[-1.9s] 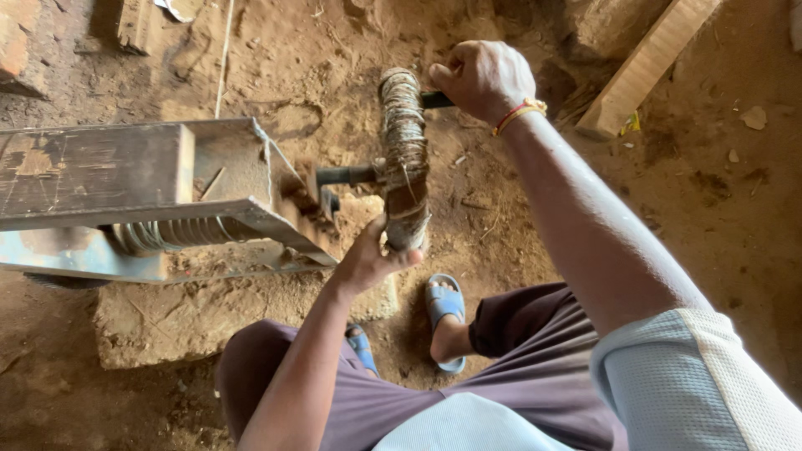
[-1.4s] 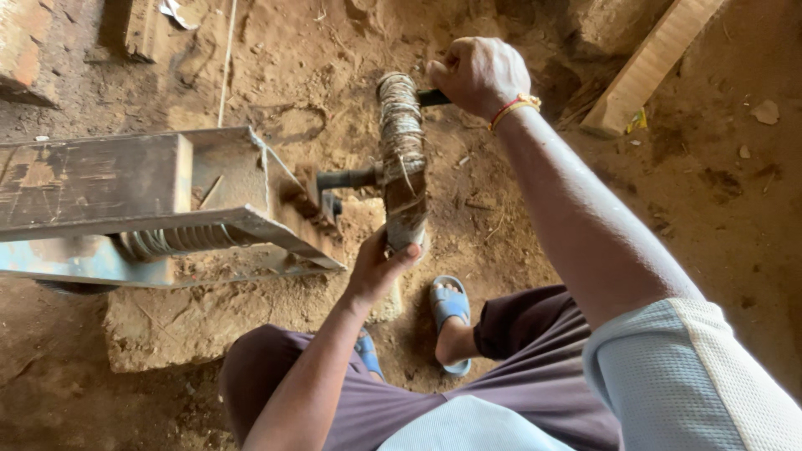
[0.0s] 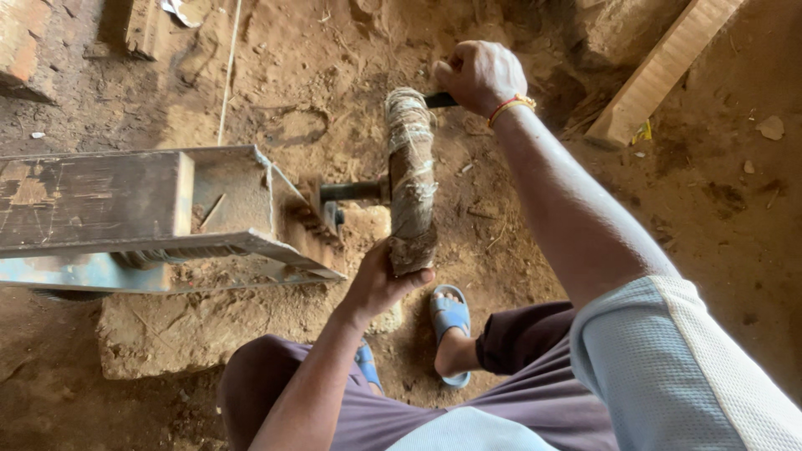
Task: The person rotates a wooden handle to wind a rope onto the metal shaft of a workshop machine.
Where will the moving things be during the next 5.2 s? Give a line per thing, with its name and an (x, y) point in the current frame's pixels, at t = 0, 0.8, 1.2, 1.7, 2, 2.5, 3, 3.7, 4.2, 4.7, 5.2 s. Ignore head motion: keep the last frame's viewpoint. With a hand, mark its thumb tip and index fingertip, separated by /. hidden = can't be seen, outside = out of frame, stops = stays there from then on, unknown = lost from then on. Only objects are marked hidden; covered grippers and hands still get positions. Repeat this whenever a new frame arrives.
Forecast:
left hand: (429, 278)/(424, 254) (430, 263)/(422, 236) (437, 255)/(424, 226) (431, 257)/(422, 222) (431, 252)/(422, 221) (429, 235)/(421, 210) (450, 216)/(377, 173) (442, 184)/(387, 130) (440, 164)/(386, 116) (440, 149)/(389, 106) (441, 135)/(392, 101)
right hand: (440, 65)/(454, 72) (437, 58)/(452, 67) (440, 65)/(455, 78) (445, 53)/(458, 67) (436, 106)/(445, 90) (430, 115)/(443, 103) (423, 120)/(441, 113) (424, 119)/(439, 116) (430, 135)/(439, 121) (432, 140)/(439, 129) (431, 150)/(443, 137)

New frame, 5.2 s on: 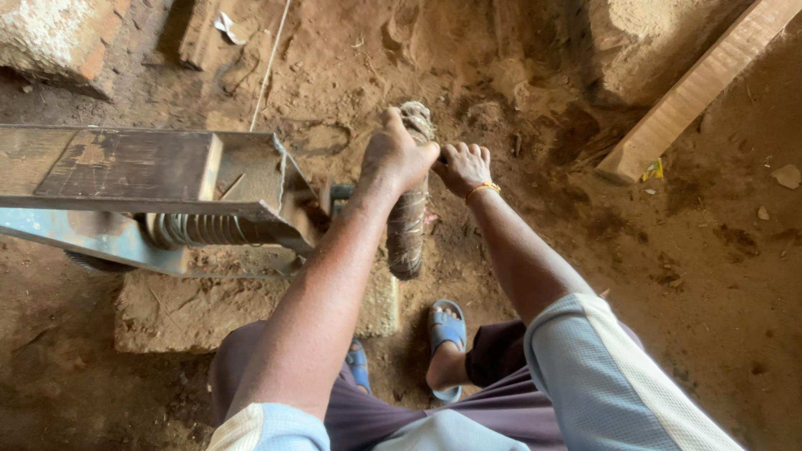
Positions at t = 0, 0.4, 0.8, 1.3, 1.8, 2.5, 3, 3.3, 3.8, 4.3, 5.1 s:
left hand: (429, 147)/(390, 115) (427, 142)/(390, 108) (428, 133)/(403, 114) (437, 125)/(416, 114) (436, 120)/(418, 113) (425, 170)/(417, 112) (413, 177)/(412, 117) (415, 162)/(412, 101) (412, 165)/(407, 111) (417, 144)/(404, 106) (416, 129)/(411, 109)
right hand: (430, 164)/(443, 154) (433, 169)/(444, 159) (433, 173)/(442, 166) (434, 178)/(444, 173) (431, 187)/(441, 181) (434, 194)/(442, 187) (428, 206)/(440, 195) (427, 216)/(439, 201) (424, 230)/(435, 207) (432, 248)/(435, 217) (434, 253)/(436, 229)

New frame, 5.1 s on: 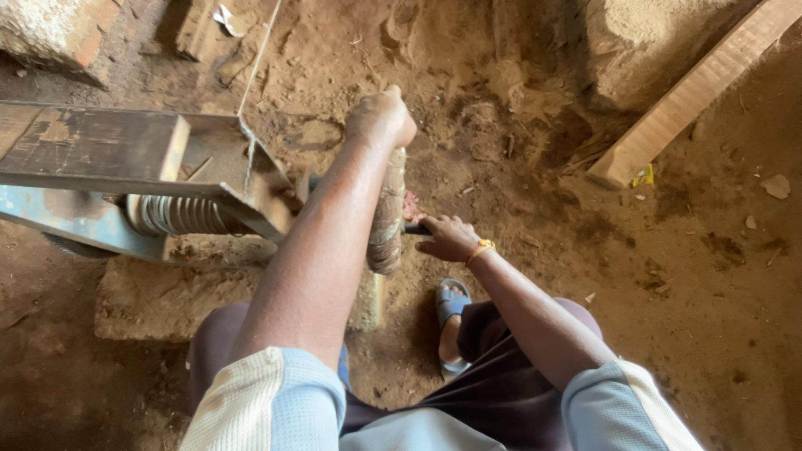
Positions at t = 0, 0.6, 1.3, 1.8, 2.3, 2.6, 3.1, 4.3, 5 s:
left hand: (396, 121)/(394, 101) (403, 116)/(399, 107) (407, 147)/(391, 100) (397, 162)/(390, 105) (398, 135)/(391, 105) (403, 133)/(391, 104) (407, 120)/(396, 98) (409, 116)/(402, 108) (403, 113)/(398, 88)
right hand: (417, 248)/(421, 225) (415, 247)/(429, 236) (411, 250)/(428, 247) (411, 250)/(427, 246) (409, 256)/(429, 251) (409, 261)/(428, 253) (409, 266)/(428, 257) (410, 277)/(430, 266) (411, 276)/(433, 268)

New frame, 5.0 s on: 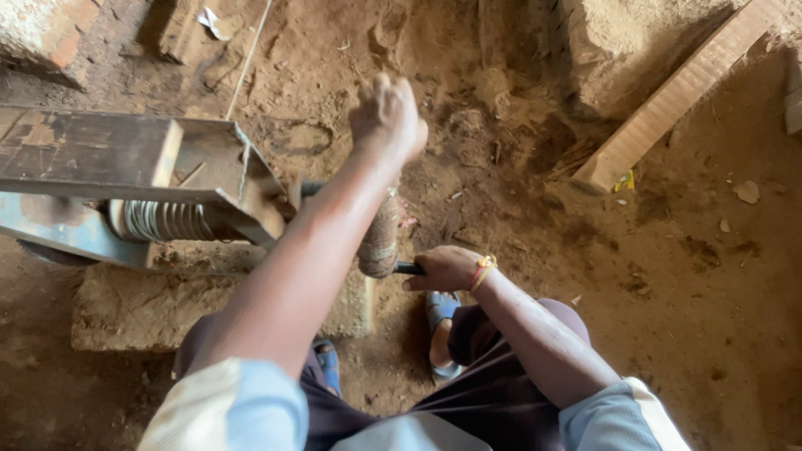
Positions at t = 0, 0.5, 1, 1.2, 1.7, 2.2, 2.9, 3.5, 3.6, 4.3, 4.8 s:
rope-wrapped crank wheel with handle: (382, 192) (385, 199) (388, 195) (387, 195) (389, 195) (386, 193) (360, 184) (376, 190) stops
left hand: (397, 123)/(391, 99) (394, 163)/(386, 115) (399, 141)/(386, 111) (401, 133)/(390, 108) (399, 136)/(383, 118) (397, 132)/(384, 124) (352, 108)/(353, 95) (375, 275)/(365, 227) (384, 281)/(363, 219) (383, 287)/(366, 220) (382, 288)/(379, 230)
right hand: (406, 287)/(427, 278) (407, 291)/(424, 277) (411, 293)/(427, 276) (411, 293)/(426, 274) (413, 291)/(419, 272) (354, 240)/(394, 162) (343, 209)/(380, 135) (344, 210)/(381, 131) (346, 208)/(381, 130) (343, 186)/(381, 111) (351, 166)/(388, 103)

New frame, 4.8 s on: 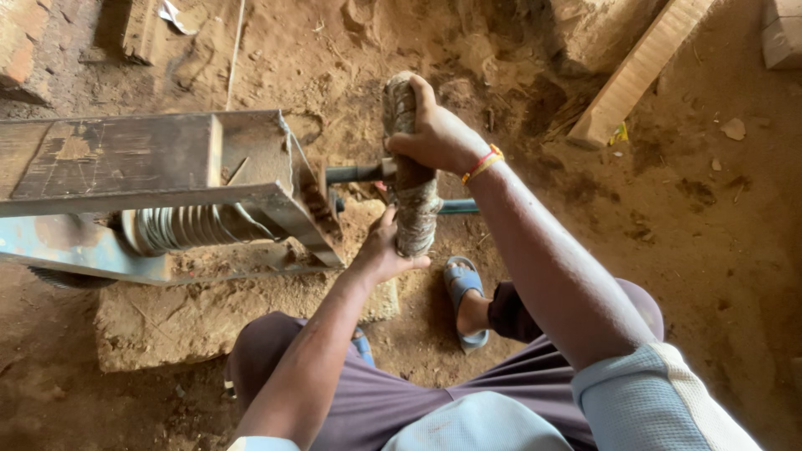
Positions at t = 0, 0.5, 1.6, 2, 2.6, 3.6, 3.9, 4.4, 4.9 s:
left hand: (429, 267)/(416, 210) (431, 264)/(419, 210) (411, 233)/(419, 212) (418, 250)/(424, 226) (423, 240)/(422, 226) (422, 229)/(423, 230) (419, 220)/(425, 223) (409, 208)/(418, 192) (409, 238)/(417, 202)
right hand: (395, 144)/(422, 74) (392, 127)/(415, 67) (388, 109)/(408, 70) (385, 103)/(402, 79) (384, 96)/(398, 81) (436, 125)/(459, 116) (432, 107)/(450, 114) (434, 89)/(447, 96) (431, 91)/(453, 97)

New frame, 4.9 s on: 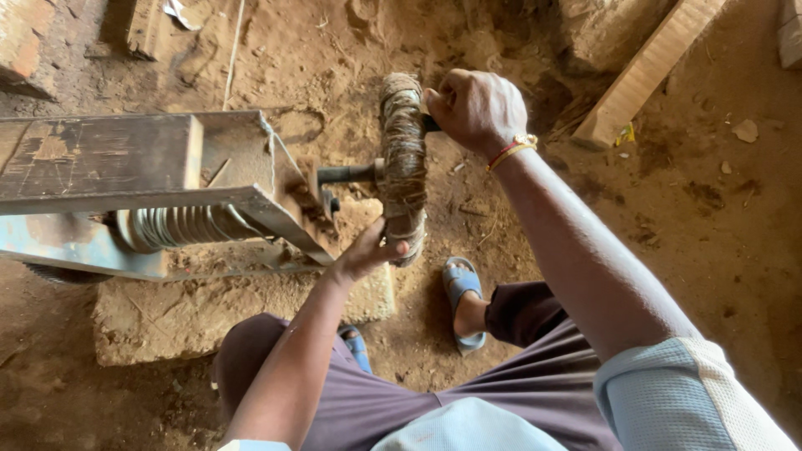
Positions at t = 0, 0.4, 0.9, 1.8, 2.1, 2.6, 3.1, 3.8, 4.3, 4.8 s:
rope-wrapped crank wheel with handle: (403, 168) (404, 167) (407, 169) (407, 159) (407, 153) (409, 155) (407, 156) (412, 155) (414, 151) (414, 148)
left hand: (401, 247)/(413, 208) (405, 238)/(417, 232) (403, 236)/(416, 231) (413, 232)/(417, 231) (416, 244)/(419, 224) (420, 235)/(422, 216) (427, 248)/(421, 232) (439, 244)/(430, 229) (442, 221)/(432, 223) (444, 215)/(432, 221)
right hand: (427, 95)/(451, 102) (430, 79)/(446, 90) (428, 76)/(445, 85) (428, 62)/(442, 70) (430, 59)/(445, 68) (429, 63)/(444, 68) (427, 59)/(444, 64) (433, 63)/(449, 66) (446, 45)/(459, 63) (436, 82)/(454, 73)

